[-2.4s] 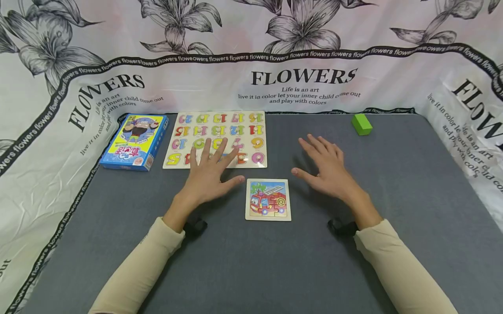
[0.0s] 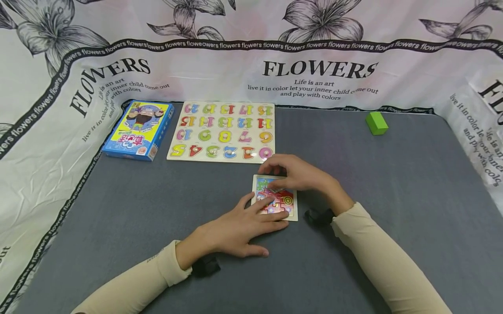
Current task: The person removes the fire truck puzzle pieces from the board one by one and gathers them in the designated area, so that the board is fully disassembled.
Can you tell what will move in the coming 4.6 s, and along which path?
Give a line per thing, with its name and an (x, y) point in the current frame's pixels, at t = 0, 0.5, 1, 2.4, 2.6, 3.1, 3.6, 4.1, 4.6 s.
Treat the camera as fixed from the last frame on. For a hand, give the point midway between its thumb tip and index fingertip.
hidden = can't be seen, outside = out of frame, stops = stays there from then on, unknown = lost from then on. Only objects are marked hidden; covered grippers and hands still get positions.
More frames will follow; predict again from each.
right hand: (267, 181) (265, 185) (266, 185) (266, 185) (265, 185) (269, 186) (282, 190) (274, 188) (274, 188)

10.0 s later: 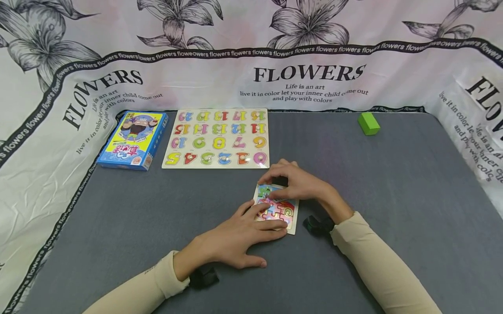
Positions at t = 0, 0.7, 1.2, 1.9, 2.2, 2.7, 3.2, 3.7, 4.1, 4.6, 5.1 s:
green and blue corner puzzle piece: (265, 192) (264, 192) (265, 191) (265, 189) (271, 182) (292, 152) (290, 140) (290, 139) (287, 136) (285, 131) (284, 128)
right hand: (268, 191) (267, 191) (267, 191) (268, 187) (276, 177) (294, 148) (292, 136) (293, 140) (292, 136) (291, 131) (290, 128)

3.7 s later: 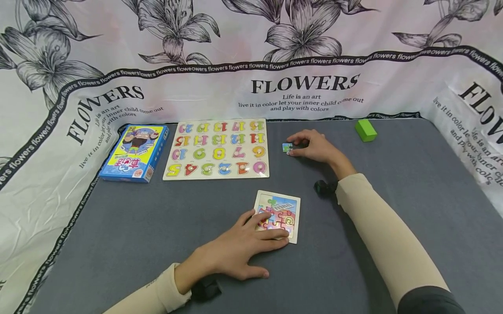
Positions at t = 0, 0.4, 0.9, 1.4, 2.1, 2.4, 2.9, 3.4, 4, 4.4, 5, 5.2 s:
green and blue corner puzzle piece: (288, 147) (285, 144) (283, 139) stops
right hand: (292, 148) (291, 144) (289, 139) (288, 136) (293, 157) (294, 175) (288, 188) (286, 192) (276, 196) stops

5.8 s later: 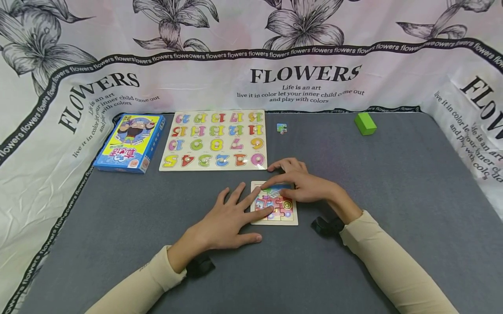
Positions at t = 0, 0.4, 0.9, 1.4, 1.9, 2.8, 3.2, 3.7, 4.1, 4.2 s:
blue and green edge puzzle piece: (273, 189) (273, 189) (273, 189) (273, 189) (275, 190) (274, 189) (275, 187) (282, 175) (298, 158) (301, 153)
right hand: (276, 189) (276, 189) (276, 189) (276, 189) (275, 189) (275, 190) (275, 187) (283, 175) (299, 158) (302, 154)

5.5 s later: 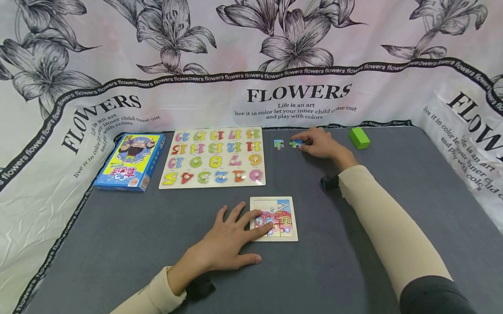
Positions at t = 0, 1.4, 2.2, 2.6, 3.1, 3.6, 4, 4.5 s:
right hand: (300, 143) (302, 143) (306, 147) (294, 173) (286, 203) (285, 209) stops

